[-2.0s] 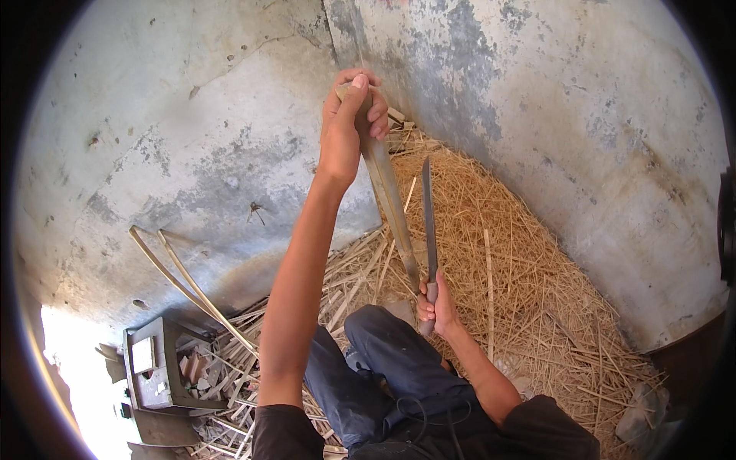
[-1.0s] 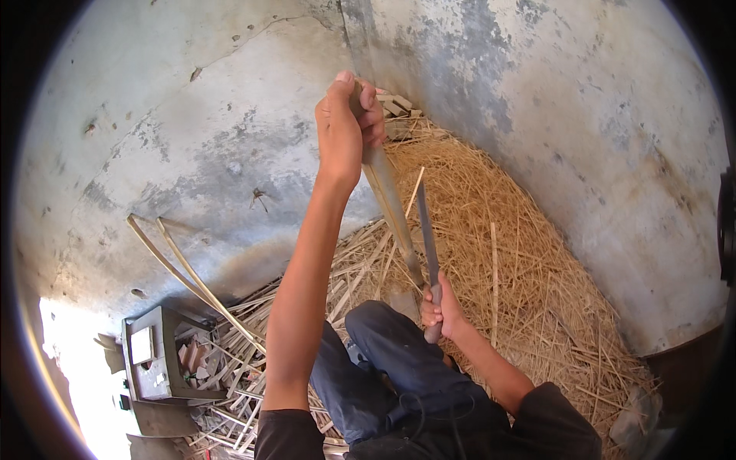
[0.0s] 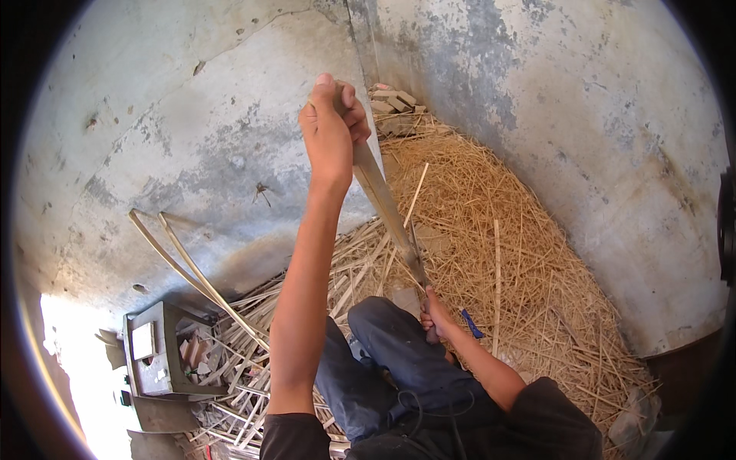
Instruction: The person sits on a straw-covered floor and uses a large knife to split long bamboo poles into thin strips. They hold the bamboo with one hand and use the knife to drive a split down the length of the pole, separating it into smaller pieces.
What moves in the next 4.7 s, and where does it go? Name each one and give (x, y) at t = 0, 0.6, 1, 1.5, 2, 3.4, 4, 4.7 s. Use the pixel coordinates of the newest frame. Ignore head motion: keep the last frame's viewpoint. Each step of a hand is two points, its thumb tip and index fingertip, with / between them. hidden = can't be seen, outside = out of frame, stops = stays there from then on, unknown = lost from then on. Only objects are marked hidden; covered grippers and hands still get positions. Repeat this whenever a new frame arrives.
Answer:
split bamboo pole: (381, 198) (375, 194) (362, 198) (337, 294) (315, 332) (289, 324) (293, 284) (368, 204)
large machete knife: (422, 276) (406, 240) (422, 287) (425, 300) (416, 298) (514, 253) (476, 276) (443, 259)
left hand: (326, 74)/(348, 105) (317, 77)/(334, 110) (275, 99)/(322, 108) (329, 271)/(341, 218) (307, 358)/(328, 323) (144, 444)/(168, 445) (230, 278)/(250, 267) (348, 163)/(378, 176)
right hand: (429, 285)/(424, 309) (400, 290)/(408, 292) (426, 307)/(427, 309) (422, 314)/(424, 317) (411, 312)/(415, 318) (517, 279)/(518, 287) (468, 310)/(473, 315) (432, 307)/(443, 314)

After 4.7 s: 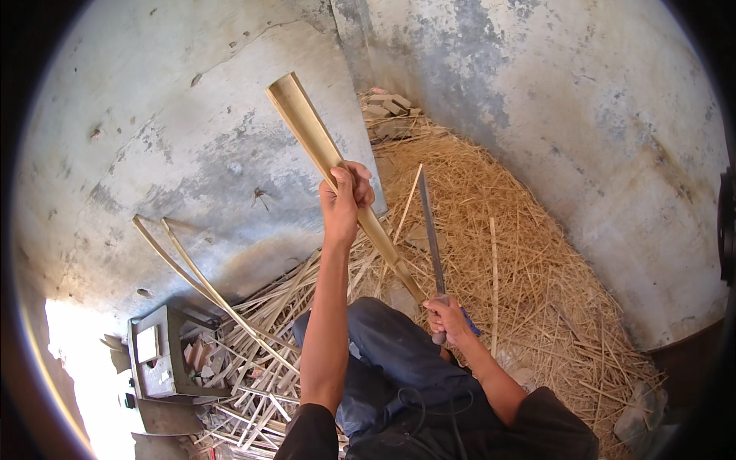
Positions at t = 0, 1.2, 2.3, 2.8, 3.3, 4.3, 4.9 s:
split bamboo pole: (354, 201) (363, 202) (363, 204) (380, 193) (375, 200) (370, 201) (366, 210)
large machete knife: (435, 255) (439, 228) (433, 238) (422, 268) (422, 255) (406, 236) (422, 283)
left hand: (334, 163)/(363, 175) (355, 182)/(373, 206) (361, 182)/(378, 206) (306, 157)/(327, 124) (296, 83)/(350, 109) (315, 89)/(343, 118) (296, 97)/(334, 130)
right hand: (426, 303)/(437, 309) (419, 293)/(428, 298) (420, 296)/(431, 301) (419, 308)/(427, 312) (425, 307)/(434, 303) (408, 289)/(417, 291) (428, 317)/(430, 320)

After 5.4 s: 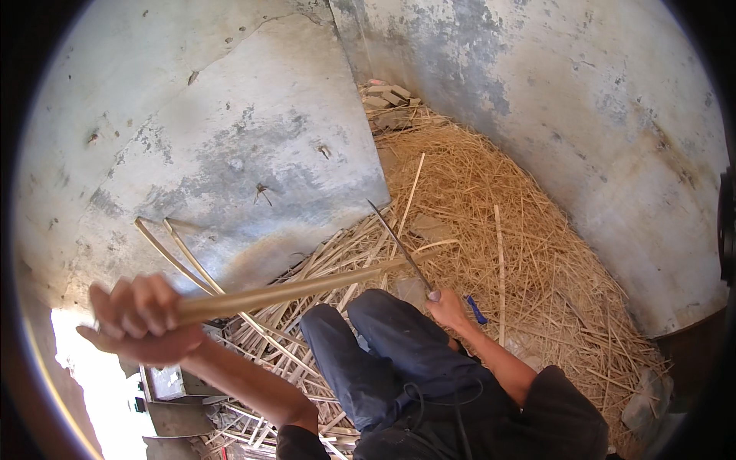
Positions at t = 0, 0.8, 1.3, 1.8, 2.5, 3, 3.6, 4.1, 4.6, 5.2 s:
split bamboo pole: (282, 293) (305, 321) (292, 320) (315, 311) (326, 295) (329, 287) (342, 281) (345, 281) (330, 287) (348, 297)
large machete knife: (408, 259) (414, 247) (499, 288) (492, 292) (483, 298) stops
blue utility knife: (476, 310) (476, 310) (476, 310) (476, 310) (476, 310) (472, 309) (469, 315) (496, 274) (469, 252) (425, 244)
left hand: (83, 330)/(122, 333) (125, 443)/(143, 446) (127, 442)/(141, 445) (152, 431)/(166, 435) (166, 430)/(178, 431) (175, 427)/(184, 428) (178, 415)/(188, 419) (187, 414)/(197, 417) (190, 434)/(200, 435) (205, 427)/(217, 430)
right hand: (430, 301)/(434, 300) (438, 263)/(436, 256) (510, 313)/(517, 310) (501, 320)/(515, 312) (475, 321)/(478, 318) (474, 324)/(478, 313) (473, 324)/(481, 315) (496, 293)/(499, 293) (460, 253)/(451, 244) (418, 240)/(410, 243)

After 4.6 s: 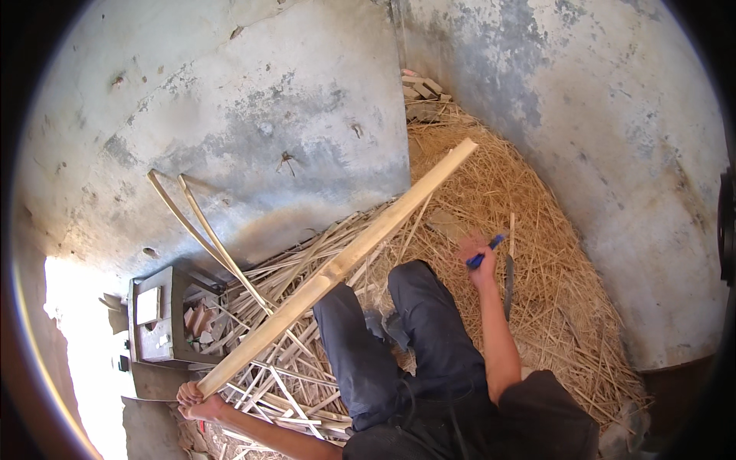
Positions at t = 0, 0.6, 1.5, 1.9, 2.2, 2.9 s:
split bamboo pole: (337, 270) (353, 283) (375, 288) (405, 278) (408, 263) (414, 255)
blue utility knife: (485, 252) (455, 235) (462, 222) (477, 215) (459, 264) (428, 297)
left hand: (173, 409)/(183, 411) (189, 403)/(201, 407) (308, 343)/(278, 320) (379, 338)/(374, 329) (391, 327)/(387, 334) (400, 320)/(399, 324)
right hand: (469, 253)/(461, 243) (437, 233)/(427, 235) (435, 232)/(443, 245) (456, 227)/(457, 231) (460, 272)/(457, 256) (425, 308)/(428, 288)

